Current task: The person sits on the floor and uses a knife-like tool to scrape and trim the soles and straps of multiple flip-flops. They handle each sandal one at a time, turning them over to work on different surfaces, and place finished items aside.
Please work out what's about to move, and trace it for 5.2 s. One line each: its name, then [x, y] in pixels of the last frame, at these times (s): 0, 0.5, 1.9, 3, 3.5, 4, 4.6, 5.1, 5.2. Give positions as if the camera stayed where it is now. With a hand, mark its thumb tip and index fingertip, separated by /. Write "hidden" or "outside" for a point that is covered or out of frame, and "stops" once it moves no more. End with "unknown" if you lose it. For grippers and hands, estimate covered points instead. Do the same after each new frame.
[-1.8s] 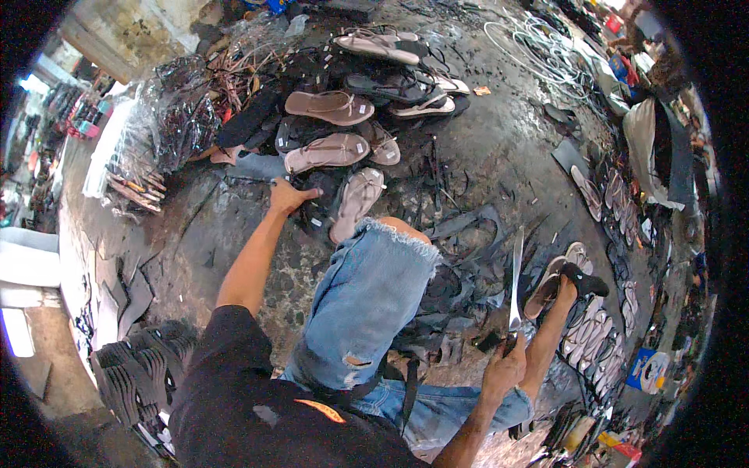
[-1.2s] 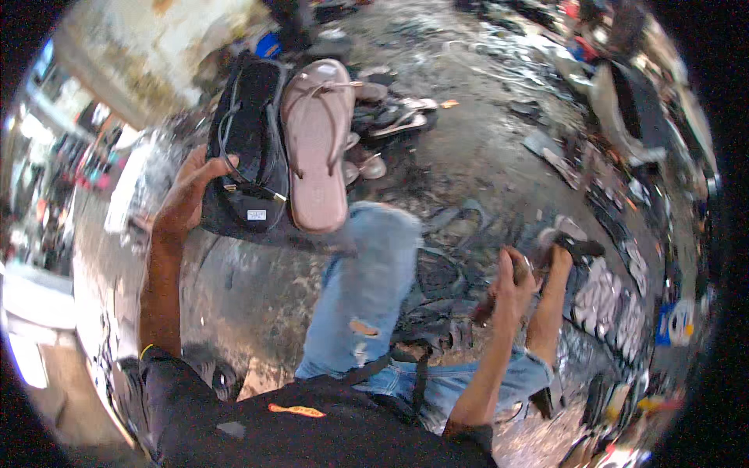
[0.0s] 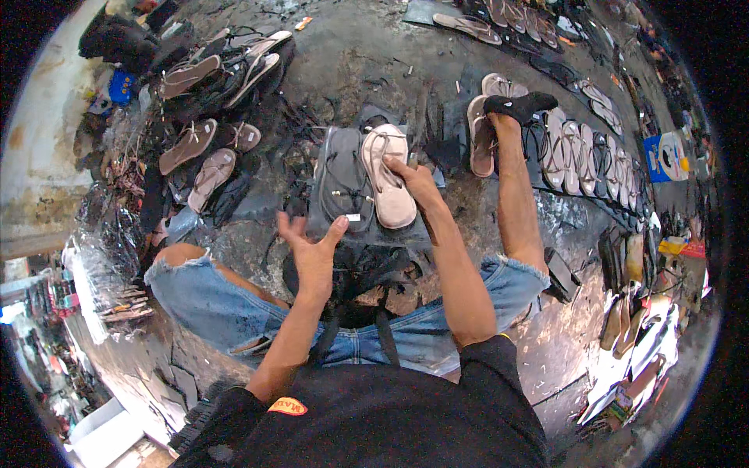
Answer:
long knife with dark handle: [431, 166] [435, 124] hidden [367, 172] [388, 149] [363, 309] [511, 181] [528, 216] [476, 259]
black flip-flop: [343, 178] [354, 174] [346, 193] [301, 237] [343, 296] [308, 343] [221, 65] [250, 144] [289, 164]
pink flip-flop with black sole: [389, 175] [397, 172] [380, 174] [433, 176] stops
left hand: [352, 218]/[291, 202] [368, 187]/[328, 176] [337, 196]/[348, 198] [298, 261]/[311, 231] [328, 269]/[320, 217] [293, 295]/[293, 257] [219, 165]/[220, 148] [267, 163]/[288, 141] [291, 167]/[309, 150]
right hand: [396, 160]/[398, 171] [396, 159]/[397, 164] [396, 231]/[408, 225] [355, 168]/[362, 176] [359, 253]/[377, 218] [396, 354]/[405, 351] [496, 200]/[473, 208] [511, 237]/[491, 238] [493, 236]/[477, 236]

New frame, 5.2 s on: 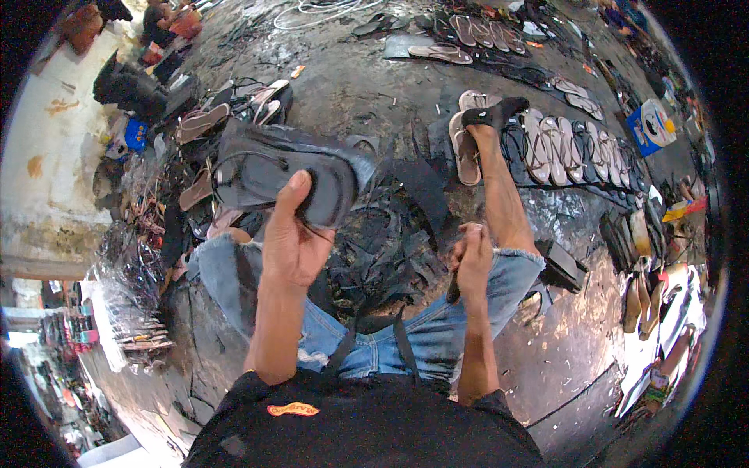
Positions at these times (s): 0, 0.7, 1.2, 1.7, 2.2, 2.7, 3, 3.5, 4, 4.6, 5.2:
long knife with dark handle: [463, 252] [372, 224] [343, 220] [346, 256] [351, 263] [343, 263] [313, 213] [362, 146] [367, 335] [310, 263] [383, 234]
black flip-flop: [287, 175] [299, 210] [304, 233] [290, 218] [297, 230] [301, 235] [299, 236] [328, 233] [310, 333] [315, 312] [225, 145]
left hand: [288, 176]/[300, 165] [315, 213]/[326, 202] [325, 243]/[335, 234] [297, 219]/[309, 225] [303, 231]/[313, 245] [305, 238]/[299, 250] [307, 248]/[310, 255] [348, 281]/[323, 257] [266, 277]/[281, 270] [313, 281]/[320, 273] [213, 214]/[231, 196]
right hand: [474, 227]/[461, 231] [401, 277]/[412, 272] [386, 277]/[399, 268] [374, 316]/[385, 312] [387, 309]/[396, 307] [385, 309]/[390, 304] [348, 247]/[355, 241] [357, 188]/[357, 195] [409, 372]/[409, 369] [359, 275]/[353, 266] [387, 220]/[381, 236]

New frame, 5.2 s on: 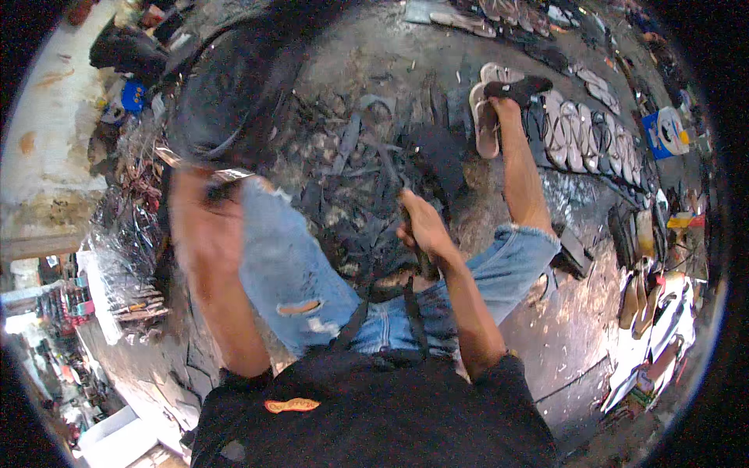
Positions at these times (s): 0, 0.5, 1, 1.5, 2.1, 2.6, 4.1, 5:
long knife with dark handle: [401, 201] [404, 259] [365, 224] [318, 217] [468, 194] [572, 220] [403, 144] [393, 304]
black flip-flop: [240, 94] [317, 185] [315, 221] [312, 242] [238, 122] hidden hidden hidden
pink flip-flop with black sole: [441, 161] [441, 161] [441, 161] [441, 161] [441, 161] [416, 148] [334, 201] [349, 300]
left hand: [223, 171]/[243, 152] [327, 201]/[335, 191] [341, 260]/[331, 238] [322, 291]/[313, 260] [232, 158]/[243, 145] [436, 172]/[403, 160] [334, 238]/[332, 228] [328, 260]/[334, 255]
right hand: [408, 187]/[398, 203] [426, 319]/[429, 306] [424, 275]/[431, 274] [381, 251]/[383, 249] [478, 181]/[478, 177] [526, 239]/[529, 240] [397, 135]/[400, 143] [427, 340]/[433, 334]

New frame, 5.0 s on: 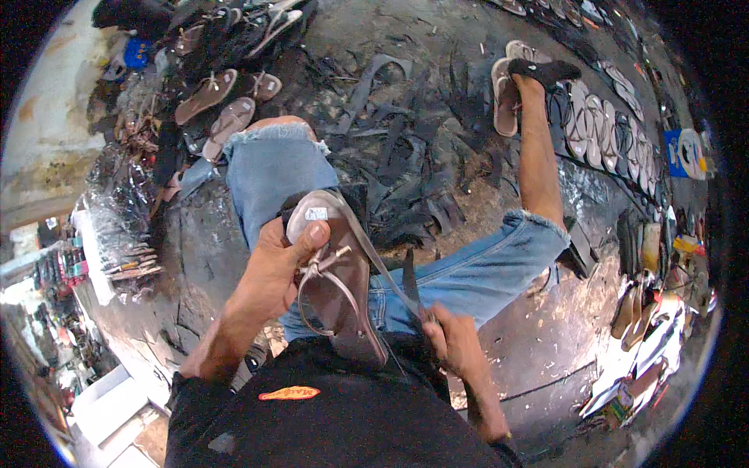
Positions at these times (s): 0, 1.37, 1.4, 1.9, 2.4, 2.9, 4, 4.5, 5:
long knife with dark handle: [387, 277] [476, 177] [481, 178] [384, 197] [332, 168] [298, 158] [373, 265] [352, 177] [422, 133]
pink flip-flop with black sole: [336, 278] [275, 131] [278, 135] [306, 164] [295, 171] [289, 182] [316, 272] [320, 270] [294, 111]
left hand: [317, 226]/[326, 219] [308, 161]/[307, 142] [310, 165]/[314, 148] [348, 213]/[341, 184] [331, 232]/[328, 208] [302, 232]/[314, 227] [294, 193]/[314, 185] [330, 201]/[328, 183] [331, 118]/[333, 104]
right hand: [420, 322]/[427, 315] [470, 207]/[457, 199] [467, 225]/[456, 212] [416, 260]/[428, 257] [369, 213]/[383, 215] [355, 213]/[365, 213] [404, 316]/[411, 307] [380, 193]/[383, 176] [409, 168]/[410, 167]

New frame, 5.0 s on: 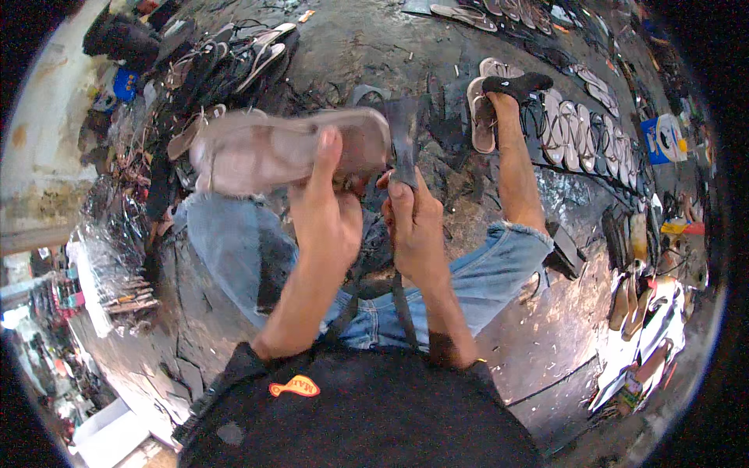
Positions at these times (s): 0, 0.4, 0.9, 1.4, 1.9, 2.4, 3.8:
long knife with dark handle: [408, 164] [374, 196] [325, 232] [599, 260] [589, 257] [577, 264] [567, 269]
pink flip-flop with black sole: [290, 150] [313, 198] [293, 212] [150, 71] hidden hidden hidden
long rubber sheet with a row of flip-flops attached: [556, 131] [556, 131] [556, 131] [556, 131] [556, 131] [556, 131] [563, 115]
left hand: [327, 157]/[326, 142] [327, 208]/[329, 192] [332, 259]/[323, 235] [182, 76]/[191, 83] [466, 105]/[465, 109] [458, 135]/[454, 145] [501, 92]/[484, 78]
right hand: [398, 197]/[399, 196] [421, 271]/[434, 272] [392, 270]/[392, 260] [572, 280]/[563, 274] [568, 280]/[582, 273] [550, 282]/[562, 274] [547, 290]/[557, 282]

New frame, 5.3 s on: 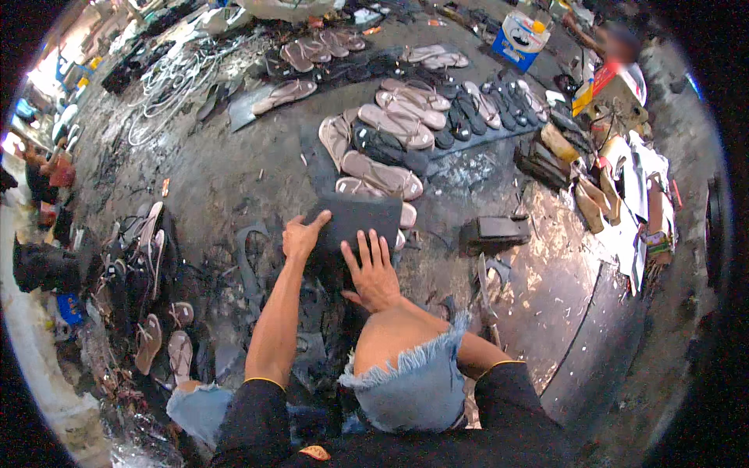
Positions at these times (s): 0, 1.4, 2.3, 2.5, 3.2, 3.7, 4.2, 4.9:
long knife with dark handle: [483, 292] hidden hidden hidden [486, 296] [454, 237] [440, 142] [524, 353]
long rubber sheet with a row of flip-flops attached: [380, 181] [419, 139] [416, 112] [389, 116] [293, 223] [316, 217] [293, 210] [351, 170]
left hand: [329, 213]/[301, 214] [436, 84]/[433, 83] [403, 95]/[409, 74] [367, 151]/[356, 122] [224, 305]/[219, 297] [209, 306]/[216, 298] [210, 305]/[201, 293] [290, 184]/[268, 189]
right hand: [356, 276]/[357, 233] [403, 160]/[423, 131] [453, 84]/[482, 88] [410, 144]/[433, 138] [487, 327]/[500, 320] [458, 209]/[457, 215] [452, 108]/[461, 109] [545, 329]/[545, 334]

